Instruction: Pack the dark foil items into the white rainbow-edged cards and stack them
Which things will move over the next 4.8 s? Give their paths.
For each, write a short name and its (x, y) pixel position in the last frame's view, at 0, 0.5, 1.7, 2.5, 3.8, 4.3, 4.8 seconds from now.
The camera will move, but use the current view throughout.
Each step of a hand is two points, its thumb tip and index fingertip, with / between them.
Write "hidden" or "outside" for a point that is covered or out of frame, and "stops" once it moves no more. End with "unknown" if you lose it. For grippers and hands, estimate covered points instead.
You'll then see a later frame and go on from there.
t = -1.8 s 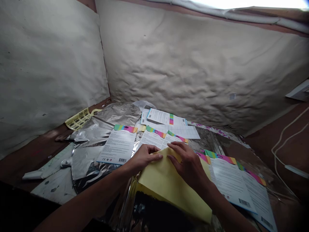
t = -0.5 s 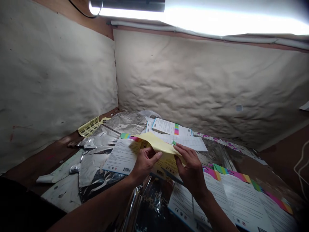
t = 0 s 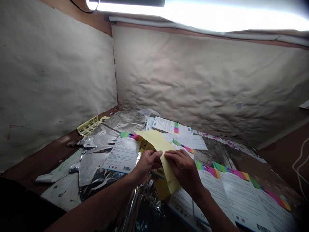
yellow sticker backing sheet: (162, 153) (164, 155) (163, 148) (139, 124) (144, 127) stops
white rainbow-edged card: (183, 149) (183, 149) (183, 149) (183, 149) (177, 161) stops
left hand: (163, 152)/(165, 156) (168, 159)/(168, 158) (164, 152)/(163, 156) (139, 131)/(140, 131) (145, 134)/(145, 132) stops
right hand: (170, 158)/(164, 156) (174, 162)/(168, 159) (180, 155)/(178, 154) (165, 140)/(164, 142) (185, 148)/(184, 148) (184, 148)/(183, 148) (181, 152)/(179, 152)

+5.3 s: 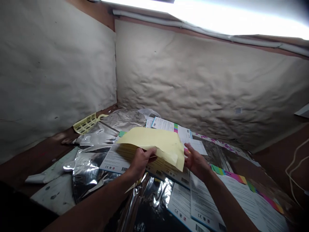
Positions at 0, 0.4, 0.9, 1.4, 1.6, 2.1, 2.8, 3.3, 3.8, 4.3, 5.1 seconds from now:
yellow sticker backing sheet: (154, 143) (160, 145) (154, 146) (149, 147) (150, 146) (157, 147) (156, 146) (157, 144) (153, 139) (164, 156) (164, 153)
white rainbow-edged card: (205, 198) (205, 198) (205, 198) (205, 198) (205, 198) (205, 198) (205, 198) (200, 200) (156, 182) (157, 187) (157, 187)
left hand: (158, 148)/(156, 148) (160, 151)/(156, 145) (163, 153)/(163, 150) (163, 158)/(164, 154) (164, 159)/(165, 155) (163, 157)/(160, 163) (161, 155)/(158, 160) (160, 153)/(157, 151) (156, 147)/(154, 145) (165, 157)/(163, 153) (169, 162)/(167, 157)
right hand: (188, 142)/(179, 142) (177, 154)/(188, 141) (167, 158)/(163, 155) (170, 158)/(167, 156) (171, 157)/(168, 157) (213, 173)/(210, 174) (208, 175)/(205, 176) (196, 198)/(198, 176) (161, 177)/(169, 158) (198, 169)/(202, 157) (179, 169)/(175, 164)

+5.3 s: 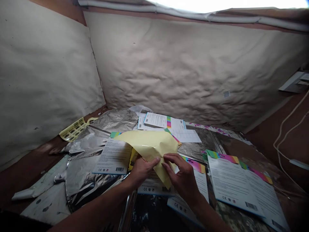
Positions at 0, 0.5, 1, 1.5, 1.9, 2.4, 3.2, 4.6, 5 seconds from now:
yellow sticker backing sheet: (154, 148) (150, 147) (147, 145) (147, 145) (150, 147) (156, 151) (165, 155) (169, 163) (173, 165)
white rainbow-edged card: (232, 182) (232, 182) (232, 182) (232, 182) (231, 180) (205, 182) (212, 184) stops
left hand: (161, 157)/(161, 153) (162, 161)/(163, 155) (158, 155)/(157, 156) (158, 155)/(156, 155) (157, 156)/(155, 157) (159, 155)/(158, 151) (157, 151)/(159, 149) (167, 168)/(170, 168) (166, 166)/(170, 164)
right hand: (165, 163)/(163, 159) (170, 161)/(167, 160) (198, 167)/(195, 167) (193, 172)/(190, 170) (215, 179)/(215, 166) (200, 180)/(200, 166) (187, 151)/(198, 139) (172, 165)/(170, 169) (205, 154)/(203, 155)

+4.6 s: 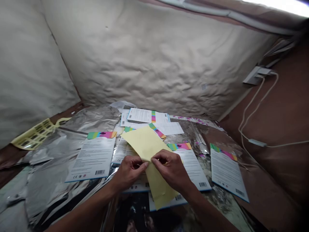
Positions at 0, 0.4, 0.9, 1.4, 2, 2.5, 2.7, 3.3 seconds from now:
yellow sticker backing sheet: (152, 158) (156, 159) (155, 157) (155, 157) (156, 157) (152, 156) (148, 157) (144, 161)
left hand: (150, 163)/(154, 162) (149, 161)/(154, 158) (148, 159)/(152, 156) (148, 159)/(152, 157) (148, 156)/(150, 155) (145, 155)/(148, 149) (143, 152)/(145, 148) (145, 155)/(147, 152)
right hand: (154, 160)/(153, 163) (186, 144)/(185, 145) (184, 148)/(183, 147) (183, 150)/(181, 150) (183, 151)/(180, 150) (167, 149)/(167, 133) (165, 145)/(167, 132) (147, 160)/(145, 157)

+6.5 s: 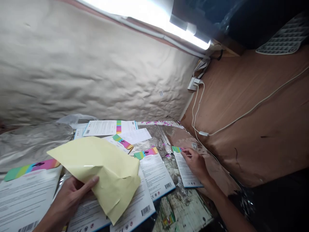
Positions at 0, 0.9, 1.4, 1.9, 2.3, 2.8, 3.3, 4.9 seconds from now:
yellow sticker backing sheet: (104, 169) (201, 139) stops
white rainbow-edged card: (25, 197) (28, 197) (47, 187) (51, 175) (37, 173) (85, 187) (92, 191) (122, 182)
white rainbow-edged card: hidden (70, 177) (73, 170) (76, 163) (65, 172) (99, 194) (109, 201) hidden
white rainbow-edged card: (112, 151) (112, 151) (112, 151) (103, 161) (78, 178) hidden hidden hidden
white rainbow-edged card: (88, 214) (88, 214) (98, 192) (99, 168) (70, 182) (117, 188) (123, 203) (117, 206)
white rainbow-edged card: (137, 203) (137, 203) (137, 203) (137, 203) (137, 203) (137, 203) (132, 228) hidden
left hand: (100, 177)/(100, 177) outside (32, 196)/(28, 174) (41, 179)/(55, 167) (21, 199)/(38, 172) (71, 227)/(85, 195) (89, 198)/(96, 190) (111, 222)/(108, 195)
right hand: (180, 152)/(180, 153) (170, 139)/(167, 143) (108, 176)/(116, 157) (111, 146)/(111, 146) (81, 170)/(92, 155) (123, 172)/(121, 165) (131, 184)/(128, 174) (117, 213)/(121, 185)

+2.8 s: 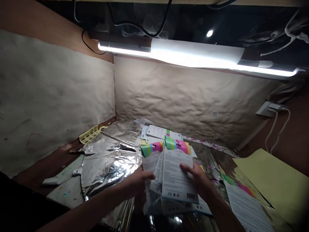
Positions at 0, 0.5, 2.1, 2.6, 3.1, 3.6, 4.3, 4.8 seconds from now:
white rainbow-edged card: (151, 164) (153, 171) (175, 177) (164, 178) (164, 154) (164, 153) (159, 171) (160, 174)
white rainbow-edged card: (158, 174) (161, 184) hidden hidden hidden hidden hidden hidden
white rainbow-edged card: (179, 171) (181, 185) (179, 183) (163, 177) (158, 149) (156, 148) (154, 167) (159, 171)
white rainbow-edged card: (178, 206) (178, 213) hidden hidden hidden hidden hidden hidden
white paper strip: hidden hidden hidden hidden (142, 123) (144, 122) (186, 148) (191, 175)
left hand: (153, 178)/(156, 167) (158, 170)/(159, 169) (171, 191)/(169, 175) (164, 170)/(167, 165) (149, 170)/(159, 156) (148, 168)/(157, 155) (157, 163)/(159, 159) (161, 166)/(160, 162)
right hand: (180, 164)/(176, 161) (184, 176)/(179, 171) (175, 188)/(175, 174) (185, 144)/(181, 141) (143, 126)/(144, 125) (144, 121)/(145, 122) (206, 150)/(210, 158) (217, 173)/(223, 181)

